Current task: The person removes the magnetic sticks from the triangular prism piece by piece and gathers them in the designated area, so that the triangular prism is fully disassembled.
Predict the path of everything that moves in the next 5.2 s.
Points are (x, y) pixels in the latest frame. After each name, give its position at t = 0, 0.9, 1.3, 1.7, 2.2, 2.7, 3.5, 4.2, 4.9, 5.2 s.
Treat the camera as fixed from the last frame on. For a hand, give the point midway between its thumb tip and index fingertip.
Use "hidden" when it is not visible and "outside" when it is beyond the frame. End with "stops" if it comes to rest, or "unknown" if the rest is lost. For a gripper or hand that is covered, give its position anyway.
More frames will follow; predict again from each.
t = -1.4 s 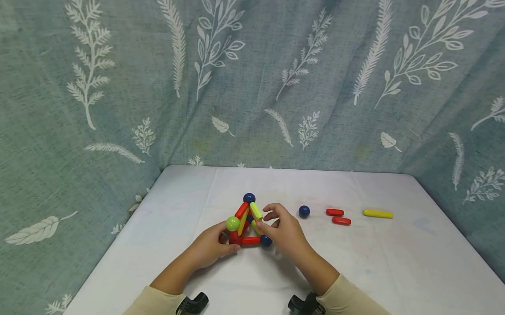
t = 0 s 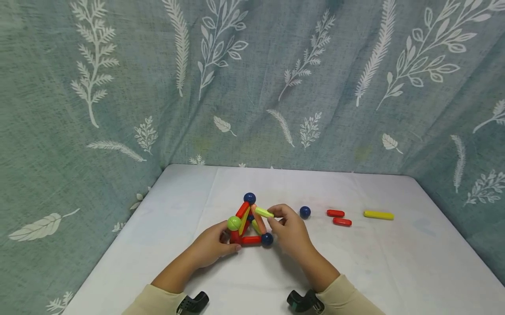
short lime-green magnetic stick: (265, 213) (305, 221) (322, 227) (340, 230) (348, 233) (345, 231) stops
right hand: (258, 214) (299, 221) (316, 228) (333, 231) (342, 232) (339, 232) (337, 229) (298, 231) (259, 223) (246, 217)

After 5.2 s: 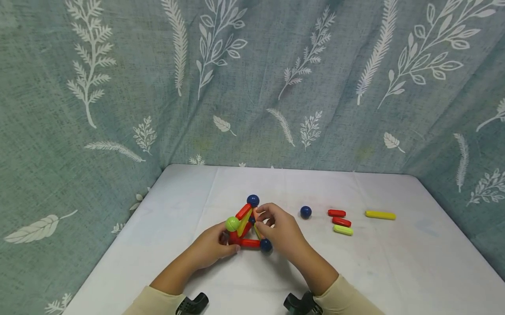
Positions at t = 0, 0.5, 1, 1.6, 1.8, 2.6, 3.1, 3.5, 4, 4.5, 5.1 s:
short red magnetic stick: (243, 211) (243, 211) (242, 213) (243, 213) (244, 211) (244, 217) (246, 219) (259, 218) (280, 221) (304, 227) (333, 231)
right hand: (246, 217) (234, 214) (231, 215) (232, 214) (232, 213) (234, 218) (236, 218) (249, 218) (268, 223) (292, 228) (321, 232)

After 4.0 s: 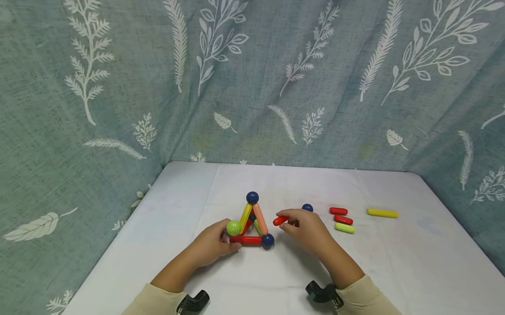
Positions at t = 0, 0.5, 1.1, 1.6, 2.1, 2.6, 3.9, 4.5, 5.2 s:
short red magnetic stick: (281, 220) (305, 225) (334, 229) (349, 233) (347, 233) hidden (348, 234) stops
lime-green magnetic ball: (234, 227) (234, 227) (234, 227) (234, 227) (234, 227) (234, 227) (233, 229) (233, 226) (254, 219)
magnetic stick-and-ball pyramid: (252, 225) (252, 225) (252, 225) (252, 225) (252, 226) (253, 226) (251, 211) (251, 210) (248, 226)
right hand: (269, 221) (293, 226) (323, 230) (338, 235) (331, 228) (301, 225) (221, 232) (221, 228) (242, 218)

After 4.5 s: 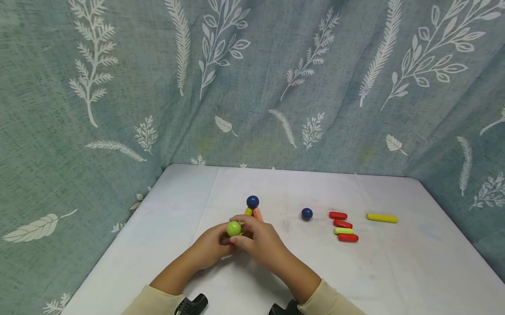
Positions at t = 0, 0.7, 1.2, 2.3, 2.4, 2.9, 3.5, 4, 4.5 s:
lime-green magnetic ball: (234, 228) (255, 222) (286, 212) (295, 213) stops
magnetic stick-and-ball pyramid: (251, 214) (248, 229) (252, 229) (252, 229) (252, 229) (252, 229) (249, 218) stops
right hand: (221, 231) (242, 221) (274, 213) (284, 213) (284, 212) (270, 207) (228, 236) (222, 241) (233, 243)

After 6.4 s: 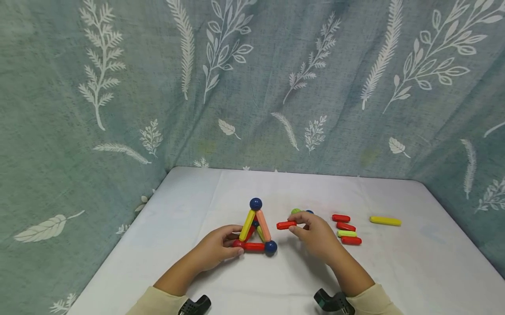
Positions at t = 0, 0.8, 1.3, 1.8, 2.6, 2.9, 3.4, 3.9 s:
short red magnetic stick: (286, 225) (325, 208) (338, 208) (338, 212) stops
right hand: (278, 225) (317, 207) (331, 206) (334, 211) (313, 206) (282, 221) (253, 233) (254, 231)

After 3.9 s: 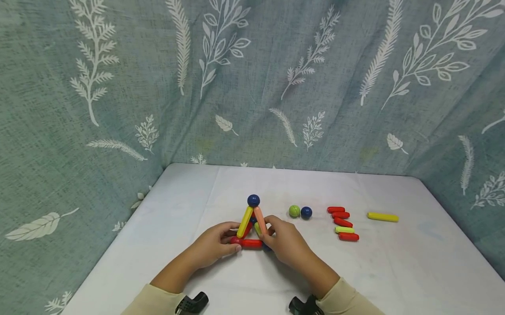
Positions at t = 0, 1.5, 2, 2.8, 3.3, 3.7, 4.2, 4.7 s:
long pink magnetic stick: (261, 221) (268, 222) (265, 228) (286, 229) (311, 224) (331, 221) (360, 217) (383, 222)
right hand: (251, 229) (261, 229) (259, 231) (285, 232) (309, 225) (328, 220) (357, 216) (383, 220)

